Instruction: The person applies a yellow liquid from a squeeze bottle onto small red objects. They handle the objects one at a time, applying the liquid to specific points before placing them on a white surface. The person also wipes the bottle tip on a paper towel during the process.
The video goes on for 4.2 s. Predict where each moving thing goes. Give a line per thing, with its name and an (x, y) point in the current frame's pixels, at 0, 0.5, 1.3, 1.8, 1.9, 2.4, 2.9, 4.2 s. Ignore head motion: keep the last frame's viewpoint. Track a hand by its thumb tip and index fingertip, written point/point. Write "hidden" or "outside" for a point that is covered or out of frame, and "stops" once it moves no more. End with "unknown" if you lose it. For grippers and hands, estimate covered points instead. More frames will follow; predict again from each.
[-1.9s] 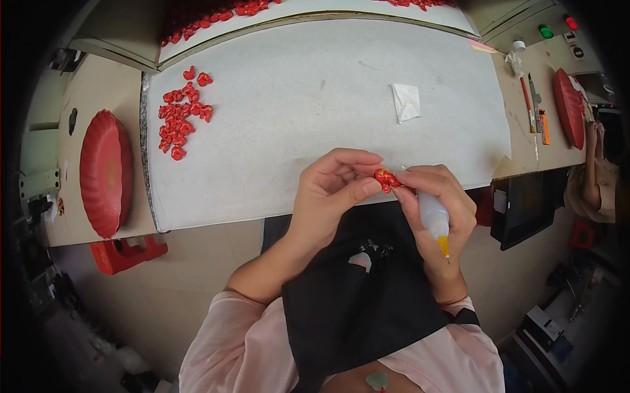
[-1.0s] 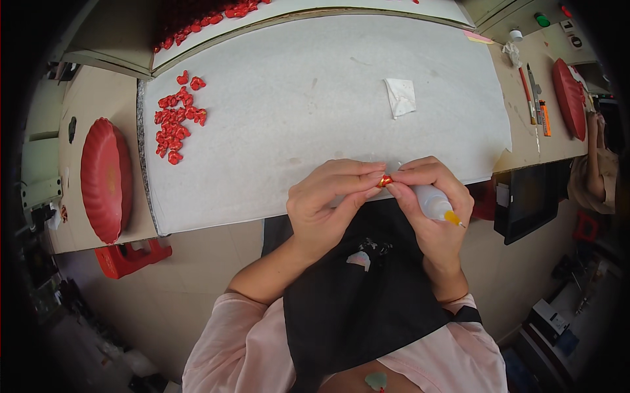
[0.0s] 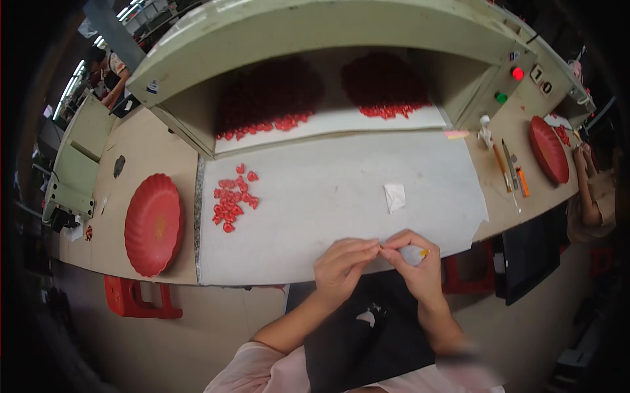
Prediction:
squeeze bottle with yellow nozzle: (412, 254) (408, 254) (409, 264) (407, 260) (408, 260) (409, 255) (408, 257) (412, 239)
red and gold figurine: (380, 248) (375, 245) (373, 248) (370, 246) (371, 246) (267, 215) (268, 223) (261, 221)
left hand: (369, 252)/(373, 249) (360, 251)/(368, 247) (367, 254)/(367, 237) (363, 249)/(366, 238) (366, 249)/(368, 236) (258, 215)/(267, 203) (263, 222)/(267, 216) (321, 90)/(326, 87)
right hand: (384, 250)/(387, 250) (380, 248)/(383, 248) (382, 252)/(385, 244) (381, 251)/(383, 243) (381, 251)/(384, 239) (385, 250)/(386, 238) (384, 253)/(386, 241) (401, 245)/(403, 224)

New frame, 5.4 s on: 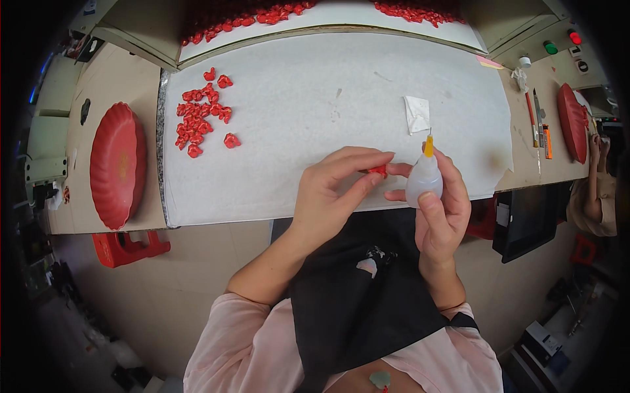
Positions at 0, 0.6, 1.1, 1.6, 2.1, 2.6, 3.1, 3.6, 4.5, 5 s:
squeeze bottle with yellow nozzle: (424, 180) (471, 204) (451, 236) (445, 236) (444, 236) (444, 237) (444, 240) (454, 229) outside outside
red and gold figurine: (378, 170) (375, 176) (381, 187) (381, 187) (381, 189) (381, 187) (382, 186) (375, 180) (331, 150) (334, 152)
left hand: (374, 176)/(381, 161) (363, 176)/(378, 156) (365, 182)/(383, 166) (364, 183)/(383, 167) (365, 184)/(384, 169) (365, 187)/(378, 168) (365, 185)/(381, 165) (358, 178)/(373, 163) (316, 154)/(324, 139) (320, 155)/(331, 136)
right hand: (423, 191)/(420, 144) (453, 220)/(477, 192) (409, 253)/(462, 225) (410, 261)/(456, 221) (409, 260)/(454, 222) (408, 257)/(453, 223) (399, 256)/(453, 230) (412, 242)/(466, 216) outside outside

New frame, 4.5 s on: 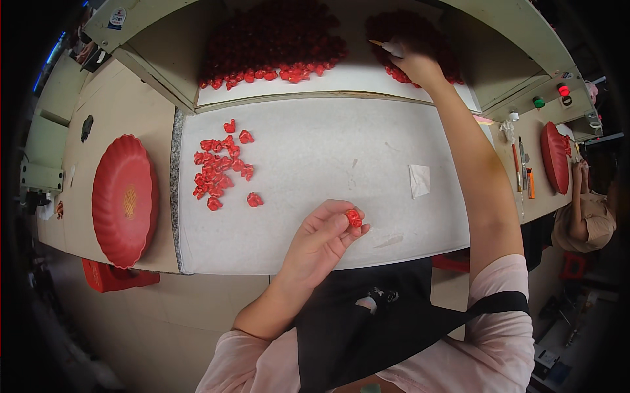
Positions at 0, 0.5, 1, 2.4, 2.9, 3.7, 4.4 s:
squeeze bottle with yellow nozzle: (394, 48) (425, 53) (456, 210) hidden (439, 274) (442, 265) (448, 272)
red and gold figurine: (353, 217) (356, 219) (390, 229) (401, 247) (401, 250) (403, 248) (413, 254)
small red figurine part: hidden (403, 55) (415, 205) hidden (406, 250) (408, 249) hidden
left hand: (340, 220)/(348, 207) (344, 221)/(353, 205) (377, 230)/(387, 215) (394, 251)/(399, 237) (394, 253)/(399, 241) (397, 250)/(401, 238) (406, 255)/(410, 245)
right hand: (393, 57)/(391, 43) (402, 62)/(397, 54) (424, 210)/(422, 202) unknown

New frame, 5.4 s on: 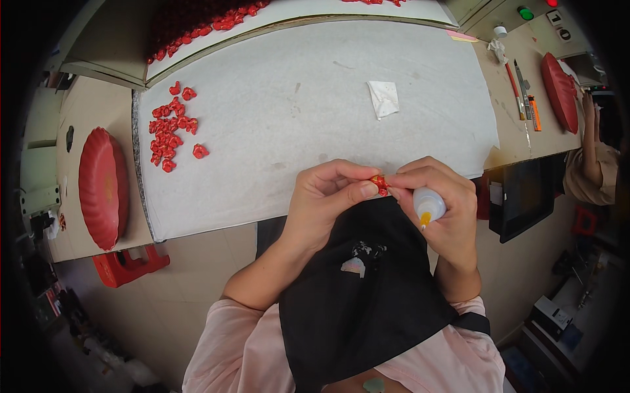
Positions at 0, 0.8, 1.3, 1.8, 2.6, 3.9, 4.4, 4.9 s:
red and gold figurine: (379, 184) (378, 190) (374, 187) (376, 186) (375, 187) (359, 171) (373, 184) (371, 183)
left hand: (372, 187)/(375, 174) (371, 196)/(370, 184) (369, 192)/(365, 179) (369, 191)/(368, 180) (368, 191)/(366, 181) (336, 162)/(360, 154) (364, 193)/(360, 172) (370, 191)/(369, 174)
right hand: (395, 192)/(396, 180) (383, 199)/(392, 185) (383, 192)/(388, 180) (382, 191)/(389, 181) (387, 190)/(387, 180) (389, 188)/(396, 170) (382, 189)/(389, 178) (381, 183)/(388, 175)

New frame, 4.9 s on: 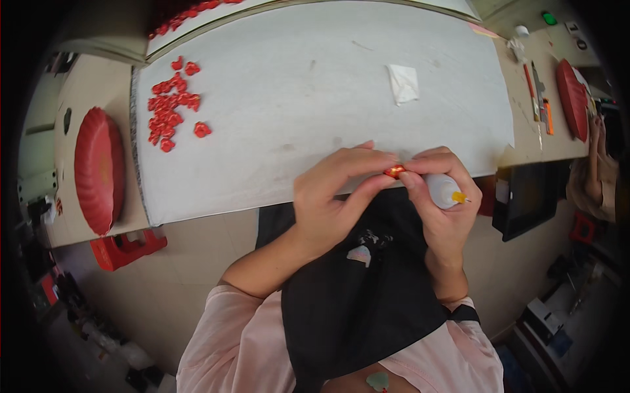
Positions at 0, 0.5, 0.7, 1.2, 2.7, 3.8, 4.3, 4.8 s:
squeeze bottle with yellow nozzle: (444, 191) (451, 181) (454, 176) (461, 170) (482, 218) (461, 227) (460, 224) (470, 220)
red and gold figurine: (395, 171) (208, 90) stops
left hand: (392, 180)/(393, 161) (207, 85)/(210, 82) (210, 55)/(211, 56) outside (378, 163)/(395, 142) (380, 166)/(398, 142) (380, 167)/(394, 146) (377, 162)/(391, 137)
right hand: (403, 172)/(411, 164) (416, 171)/(423, 156) (422, 166)/(429, 151) (432, 161)/(441, 141) (453, 241)/(503, 206) (420, 248)/(474, 212) (423, 244)/(473, 209) (433, 243)/(485, 206)

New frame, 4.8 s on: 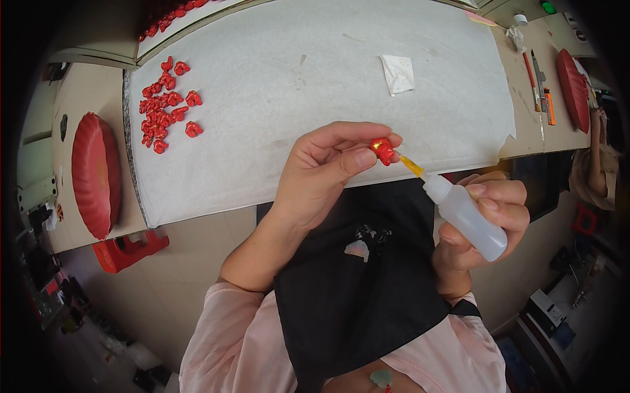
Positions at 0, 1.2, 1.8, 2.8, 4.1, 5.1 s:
squeeze bottle with yellow nozzle: (467, 217) outside outside (461, 116) (449, 178) (447, 204)
red and gold figurine: (383, 150) (351, 133) (334, 127) (373, 137) (388, 156) (393, 168)
small red figurine part: hidden hidden hidden (411, 113) (399, 157) (401, 169)
left hand: (367, 158)/(381, 131) (331, 137)/(348, 115) (320, 127)/(328, 110) (360, 140)/(371, 118) (378, 164)/(385, 144) (384, 177)/(394, 154)
right hand: (428, 243)/(483, 202) outside outside (417, 115)/(415, 106) (396, 166)/(404, 152) (406, 181)/(411, 165)

